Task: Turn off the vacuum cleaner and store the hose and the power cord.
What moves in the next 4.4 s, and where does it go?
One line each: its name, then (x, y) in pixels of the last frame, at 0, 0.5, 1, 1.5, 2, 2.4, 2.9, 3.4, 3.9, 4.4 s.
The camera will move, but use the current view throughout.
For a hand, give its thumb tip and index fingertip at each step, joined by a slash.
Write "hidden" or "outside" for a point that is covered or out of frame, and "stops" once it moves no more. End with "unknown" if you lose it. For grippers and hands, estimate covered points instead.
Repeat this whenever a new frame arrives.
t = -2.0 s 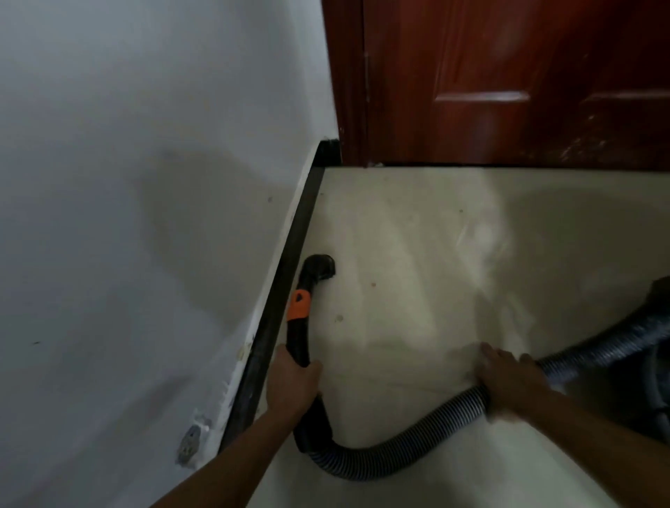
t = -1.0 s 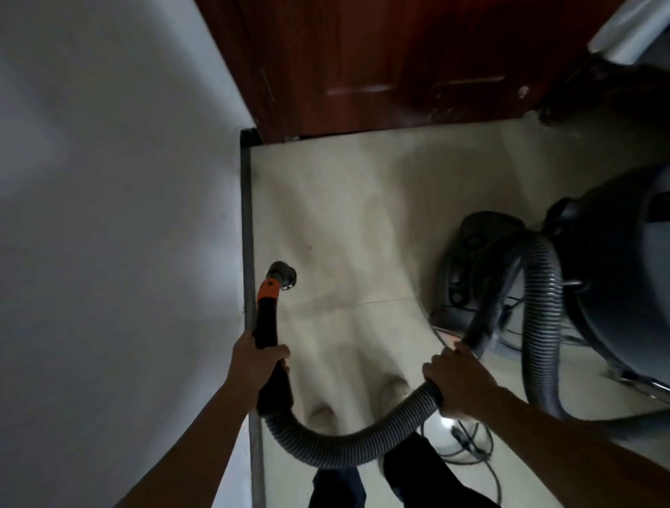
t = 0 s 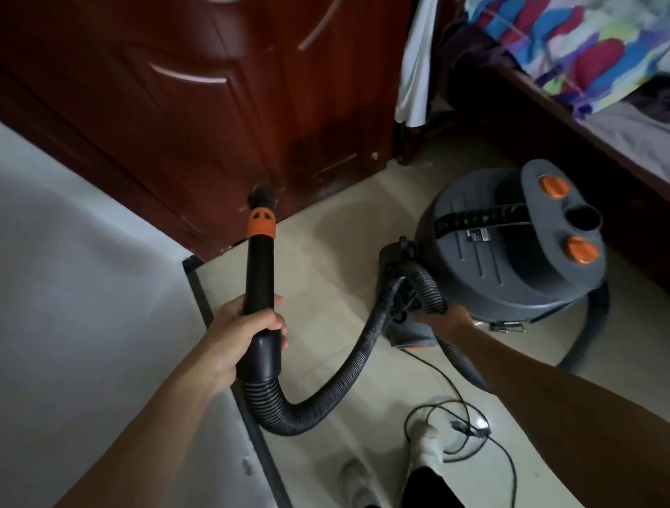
black ribbed vacuum hose with nozzle: (340, 385) (366, 248) (463, 223) (620, 136) (507, 222) (423, 135) (395, 86) (424, 143) (473, 104) (471, 177)
left hand: (284, 325)/(282, 304) (301, 269)/(300, 251) (346, 96)/(345, 70) outside outside (591, 21)/(596, 20) (483, 42)/(482, 50) (420, 183)/(415, 182) (552, 72)/(526, 83) (523, 164)/(516, 160)
right hand: (411, 319)/(429, 311) (508, 391)/(502, 357) (607, 414)/(620, 395) (555, 222)/(608, 185) (526, 254)/(543, 244) outside (648, 126)/outside (551, 275)/(565, 288) (600, 287)/(580, 304) (516, 290)/(495, 301)

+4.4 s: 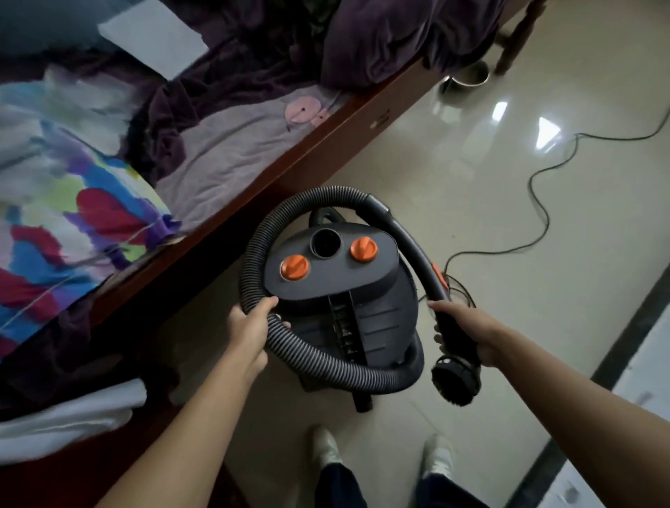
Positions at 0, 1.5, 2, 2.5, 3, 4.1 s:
black ribbed vacuum hose with nozzle: (298, 354) (253, 384) (246, 378) (238, 377) (239, 394) (227, 398)
left hand: (278, 301)/(265, 303) (301, 410)/(284, 407) (289, 397)/(281, 404) (227, 314)/(218, 313) (232, 328)/(226, 321) (230, 329)/(224, 321)
right hand: (424, 305)/(431, 320) (420, 333)/(430, 330) (423, 265)/(423, 244) (386, 249)/(403, 229) (362, 240)/(372, 242) (332, 245)/(343, 243)

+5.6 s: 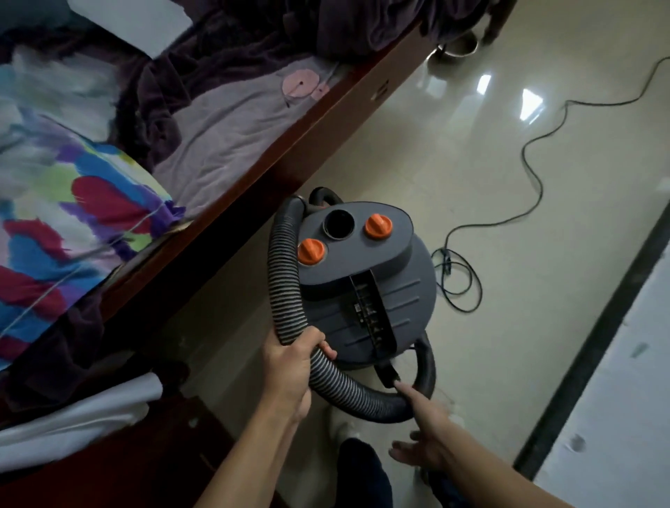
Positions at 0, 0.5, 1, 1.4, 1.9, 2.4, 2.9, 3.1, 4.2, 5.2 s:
black ribbed vacuum hose with nozzle: (340, 390) (376, 382) (357, 379) (376, 371) (403, 370) (400, 354) (420, 308) stops
left hand: (322, 336)/(310, 330) (305, 235)/(318, 255) (352, 358)/(350, 359) (350, 375)/(346, 373) (370, 370)/(372, 384) (364, 360)/(360, 380) (595, 236)/(602, 240) outside outside outside
right hand: (389, 383)/(400, 412) (470, 362)/(469, 366) (410, 373)/(405, 377) (405, 366)/(416, 372) (401, 360)/(415, 350) (416, 349)/(436, 349) outside outside outside outside

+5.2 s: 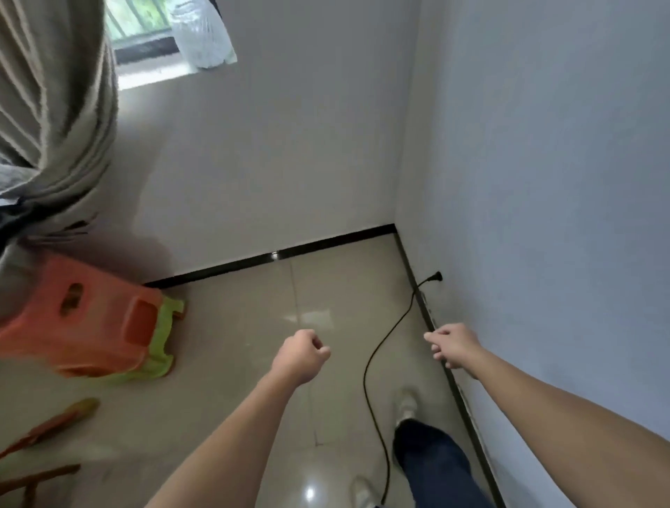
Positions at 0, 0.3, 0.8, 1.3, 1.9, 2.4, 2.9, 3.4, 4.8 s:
black power cord: (365, 377) (365, 377) (365, 377) (367, 313) (356, 309) (365, 353) (595, 449) (575, 507) hidden
left hand: (327, 349)/(322, 353) (352, 275)/(350, 278) (352, 255)/(351, 257) (343, 261)/(341, 262) (357, 260)/(355, 259) (383, 274)/(395, 274) (400, 267)/(393, 267) outside/(653, 240) unknown
right hand: (429, 340)/(435, 347) (422, 278)/(425, 287) (416, 272)/(414, 274) (428, 284)/(420, 287) (391, 301)/(388, 299) (390, 284)/(389, 288) outside outside unknown

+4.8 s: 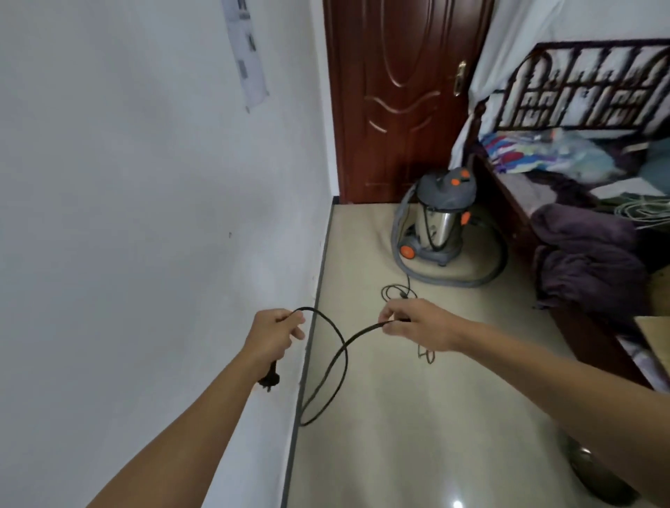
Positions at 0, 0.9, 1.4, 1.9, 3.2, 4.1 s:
black power cord: (343, 348) (365, 206) (409, 191) (355, 168) (371, 123) (372, 118)
left hand: (299, 315)/(303, 327) (313, 205)/(316, 217) (390, 195)/(392, 201) (339, 157)/(339, 162) (363, 113)/(367, 120) (369, 102)/(369, 106)
right hand: (383, 329)/(383, 330) (472, 253)/(480, 267) (419, 193)/(421, 200) (472, 199)/(477, 214) (442, 153)/(445, 162) (461, 152)/(461, 160)

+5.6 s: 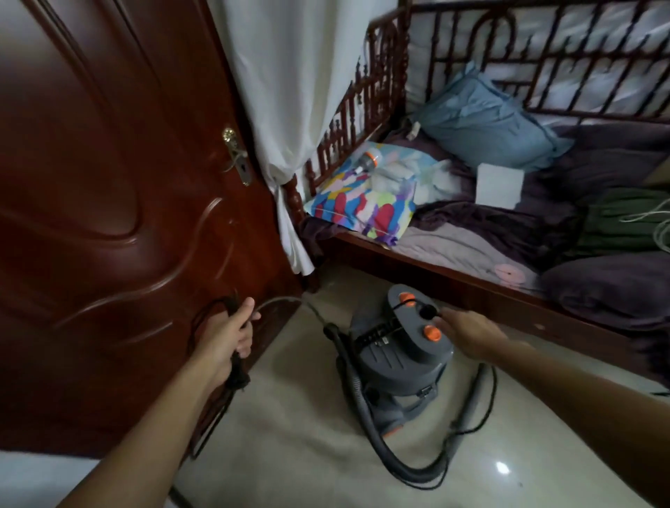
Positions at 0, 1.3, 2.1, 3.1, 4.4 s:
black power cord: (225, 325) (302, 230) (366, 290) (418, 310) (452, 321)
left hand: (252, 300)/(259, 319) (295, 211)/(294, 225) (383, 268)/(373, 272) (377, 280)/(374, 276) (414, 293)/(412, 290)
right hand: (434, 320)/(440, 324) (489, 287)/(489, 295) (388, 281)/(403, 272) (437, 355)/(438, 364) (450, 357)/(460, 367)

